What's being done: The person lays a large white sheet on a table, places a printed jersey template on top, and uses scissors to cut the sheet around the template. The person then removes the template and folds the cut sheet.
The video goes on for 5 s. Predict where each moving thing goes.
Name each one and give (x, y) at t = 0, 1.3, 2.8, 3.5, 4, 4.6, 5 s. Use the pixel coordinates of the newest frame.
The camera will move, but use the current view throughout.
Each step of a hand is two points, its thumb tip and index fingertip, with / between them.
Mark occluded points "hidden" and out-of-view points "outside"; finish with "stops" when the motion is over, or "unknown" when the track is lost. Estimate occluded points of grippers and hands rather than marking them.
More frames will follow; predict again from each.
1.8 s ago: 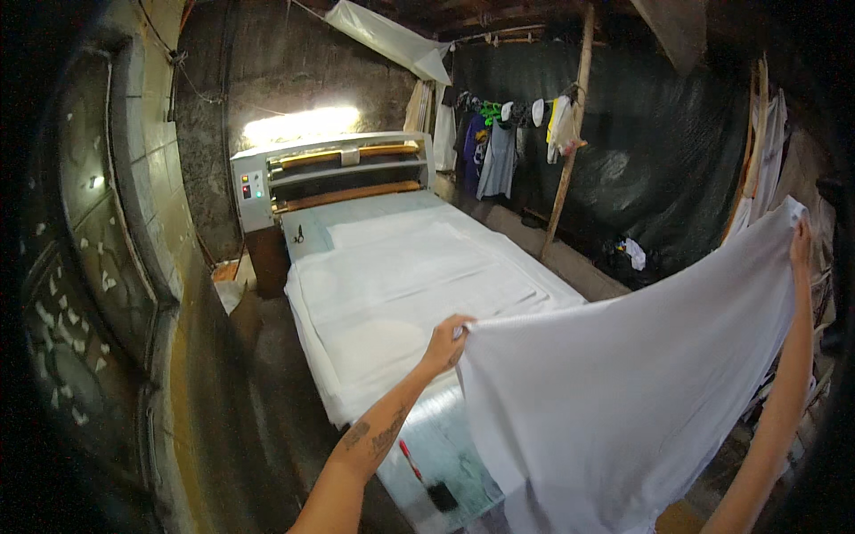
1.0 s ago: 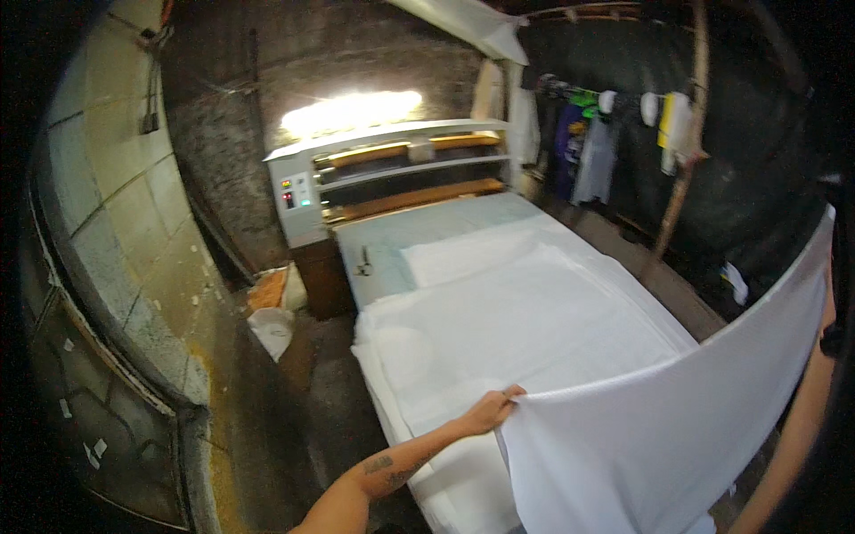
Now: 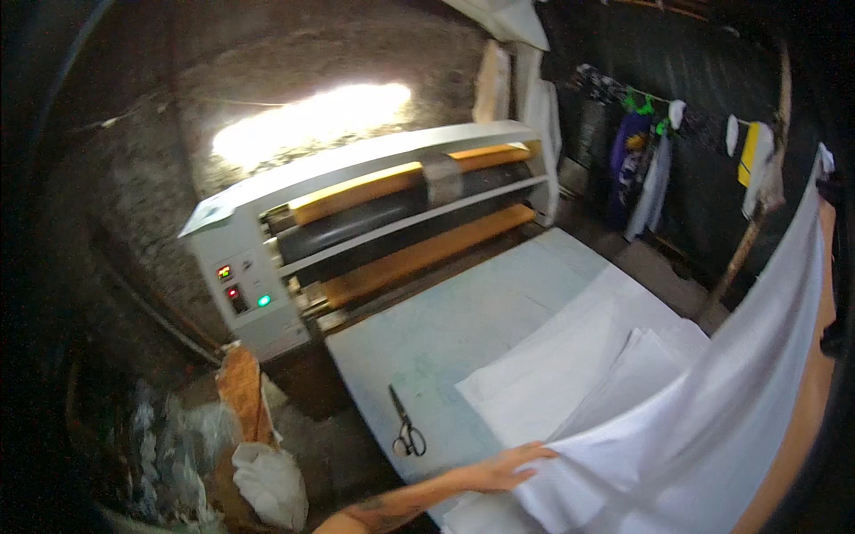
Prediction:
large white fabric sheet: (708, 434) (542, 273) (630, 461) stops
left hand: (535, 474)/(554, 455) (413, 302)/(413, 300) (411, 314)/(411, 303) (524, 466)/(543, 446) outside outside/(600, 524) unknown

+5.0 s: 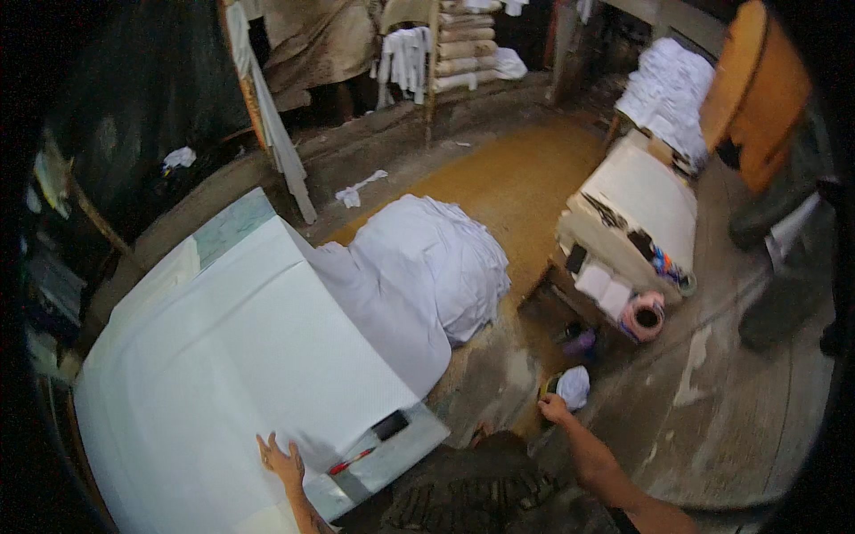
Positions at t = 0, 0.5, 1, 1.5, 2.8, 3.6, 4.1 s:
large white fabric sheet: (220, 374) (220, 374) (187, 369) (203, 345) (189, 316) (203, 414) (203, 414)
left hand: (291, 446)/(272, 436) (364, 349)/(343, 342) (302, 298)/(287, 303) (296, 294)/(282, 302) (299, 298)/(281, 302) (386, 337)/(365, 356) (425, 354)/(403, 357)
right hand: (537, 404)/(540, 406) (491, 323)/(493, 322) (294, 235)/(292, 226) (239, 248)/(244, 249) (273, 208)/(276, 199) (295, 262)/(280, 254) (328, 363)/(306, 357)

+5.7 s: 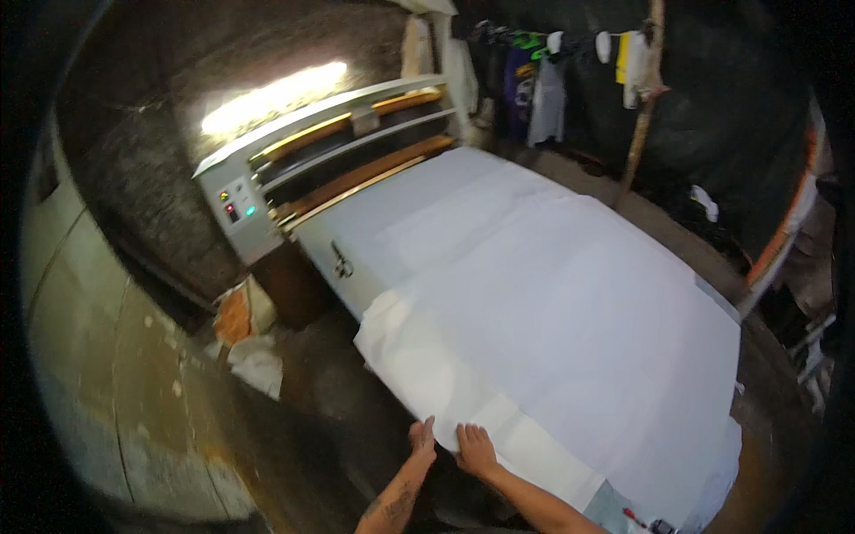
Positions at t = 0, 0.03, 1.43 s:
printed jersey template paper: (454, 394) (452, 393) (515, 183)
left hand: (432, 418)/(429, 423) (431, 419)/(428, 423) (338, 125)/(356, 133)
right hand: (458, 455)/(462, 424) (458, 454)/(462, 426) (716, 151)/(713, 126)

